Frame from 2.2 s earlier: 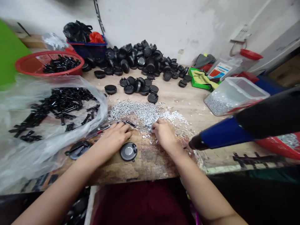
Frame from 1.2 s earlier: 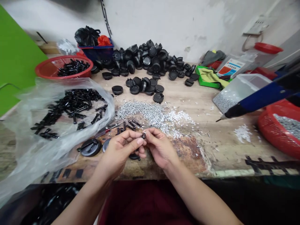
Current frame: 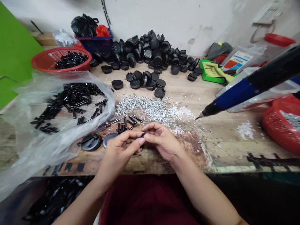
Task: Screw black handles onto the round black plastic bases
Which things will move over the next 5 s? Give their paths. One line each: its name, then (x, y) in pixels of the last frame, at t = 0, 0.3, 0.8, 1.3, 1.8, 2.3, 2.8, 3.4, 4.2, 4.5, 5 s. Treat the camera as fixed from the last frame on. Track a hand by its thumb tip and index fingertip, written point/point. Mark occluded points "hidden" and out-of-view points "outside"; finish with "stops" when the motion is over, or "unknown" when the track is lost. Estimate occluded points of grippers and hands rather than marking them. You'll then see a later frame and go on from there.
round black plastic base: (135, 146) (135, 146) (138, 146) (137, 145) (137, 145) (147, 153) (147, 154) (151, 144) (160, 134) (164, 137) (163, 140)
small black handle: (142, 135) (122, 146) (141, 143) (140, 143) (141, 142) (142, 148) (143, 149) (149, 143) (164, 140) (166, 143) (165, 148)
left hand: (144, 139)/(143, 136) (131, 145)/(131, 142) (139, 146)/(140, 146) (136, 148)/(138, 145) (135, 147)/(137, 148) (139, 152)/(140, 143) (139, 154)/(141, 144) (146, 150)/(145, 140) (146, 116)/(145, 120) (162, 131)/(163, 130) (159, 137)/(161, 135)
right hand: (144, 135)/(145, 129) (140, 145)/(136, 139) (142, 146)/(136, 140) (142, 145)/(137, 139) (143, 145)/(139, 139) (138, 167)/(143, 141) (140, 171)/(144, 142) (151, 151)/(151, 135) (167, 136)/(164, 126) (169, 138)/(167, 127) (166, 142)/(164, 128)

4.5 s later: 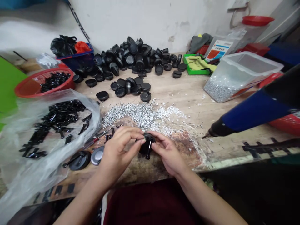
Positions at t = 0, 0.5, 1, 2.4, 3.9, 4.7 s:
round black plastic base: (146, 144) (143, 148) (144, 151) (110, 150) (105, 155) (122, 160)
small black handle: (149, 151) (145, 157) (145, 161) (103, 145) (102, 145) (118, 150)
left hand: (141, 139)/(141, 138) (138, 146)/(139, 144) (136, 149)/(139, 148) (117, 153)/(112, 140) (111, 154)/(112, 143) (134, 161)/(126, 145)
right hand: (150, 145)/(148, 133) (147, 149)/(143, 135) (148, 151)/(142, 137) (117, 150)/(116, 145) (109, 143)/(109, 146) (128, 152)/(123, 156)

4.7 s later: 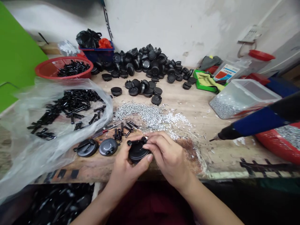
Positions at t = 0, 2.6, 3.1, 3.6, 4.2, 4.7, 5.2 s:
blue and black electric screwdriver: (265, 119) (246, 171) (249, 133) (252, 106) stops
round black plastic base: (138, 152) (152, 159) (152, 158) (154, 157) (143, 169) (84, 171) (83, 169)
round black plastic base: (108, 147) (108, 147) (108, 147) (108, 147) (108, 147) (106, 148) (111, 153)
small black handle: (135, 142) (152, 150) (152, 150) (154, 148) (144, 158) (82, 163) (80, 161)
left hand: (149, 155)/(143, 139) (163, 160)/(158, 158) (164, 160)/(158, 155) (164, 159)/(157, 152) (150, 169)/(152, 156) (101, 170)/(94, 158) (100, 169)/(97, 156)
right hand: (149, 145)/(144, 147) (183, 157)/(214, 147) unknown

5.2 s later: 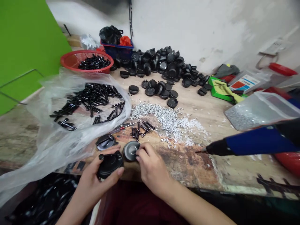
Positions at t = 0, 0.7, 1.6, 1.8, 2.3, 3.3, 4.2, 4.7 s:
round black plastic base: (111, 164) (128, 149) hidden hidden (126, 147) stops
round black plastic base: (132, 151) (151, 152) (153, 152) (153, 152) (157, 155) stops
small black handle: (108, 156) hidden hidden hidden hidden (122, 147) stops
small black handle: hidden hidden hidden hidden (166, 132) (162, 131) (169, 136) (169, 138)
left hand: (122, 166)/(119, 152) (136, 154)/(136, 139) (157, 125)/(158, 129) (158, 125)/(158, 127) (168, 135)/(165, 132) (166, 134)/(162, 132) (171, 138)/(170, 135) (171, 142)/(169, 138)
right hand: (141, 157)/(136, 157) (159, 155)/(153, 151) (162, 154)/(156, 154) (160, 154)/(156, 153) (177, 139)/(171, 136) (187, 136)/(183, 136) (186, 136)/(185, 135) (175, 140)/(174, 137)

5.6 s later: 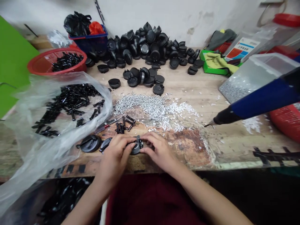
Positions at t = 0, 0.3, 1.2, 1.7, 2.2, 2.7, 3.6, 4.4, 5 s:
round black plastic base: (136, 146) (137, 145) (137, 144) (137, 144) (137, 145) (141, 150) (140, 157) (144, 155) (148, 155)
small black handle: (139, 143) (140, 143) (140, 143) (140, 143) (141, 144) (138, 146) (137, 150) (140, 149) (143, 149)
left hand: (133, 144)/(136, 141) (136, 147)/(140, 143) (136, 147)/(141, 143) (134, 149)/(139, 142) (136, 153)/(141, 145) (136, 148)/(138, 143) (135, 152)/(138, 148) (139, 150)/(139, 147) (142, 151)/(143, 147)
right hand: (141, 147)/(139, 141) (141, 146)/(138, 141) (141, 146)/(137, 142) (141, 146)/(138, 142) (142, 145)/(136, 142) (134, 171)/(140, 135) (134, 174)/(134, 143) (139, 173)/(142, 144) (143, 173)/(145, 143)

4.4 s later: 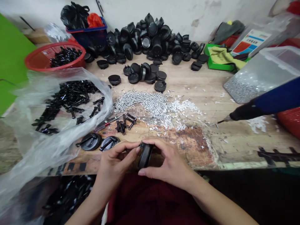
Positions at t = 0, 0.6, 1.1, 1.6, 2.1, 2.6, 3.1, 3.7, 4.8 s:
round black plastic base: (145, 155) (149, 156) (149, 155) (152, 145) (162, 140) (161, 137) (164, 137) (166, 145) (165, 148)
small black handle: (141, 149) (144, 149) (144, 149) (152, 143) (161, 140) (161, 138) (167, 143) (167, 153) (168, 154)
left hand: (140, 150)/(140, 146) (143, 151)/(144, 146) (144, 150)/(145, 146) (150, 148)/(154, 143) (143, 120)/(142, 121) (145, 113)/(145, 115) (160, 127)/(160, 126) (157, 141)/(162, 141) (155, 151)/(167, 144)
right hand: (140, 174)/(143, 144) (144, 174)/(146, 142) (145, 175)/(146, 142) (154, 150)/(153, 132) (166, 142)/(167, 131) (166, 140)/(165, 130) (168, 139)/(167, 126) (170, 145)/(163, 130) (167, 147)/(163, 132)

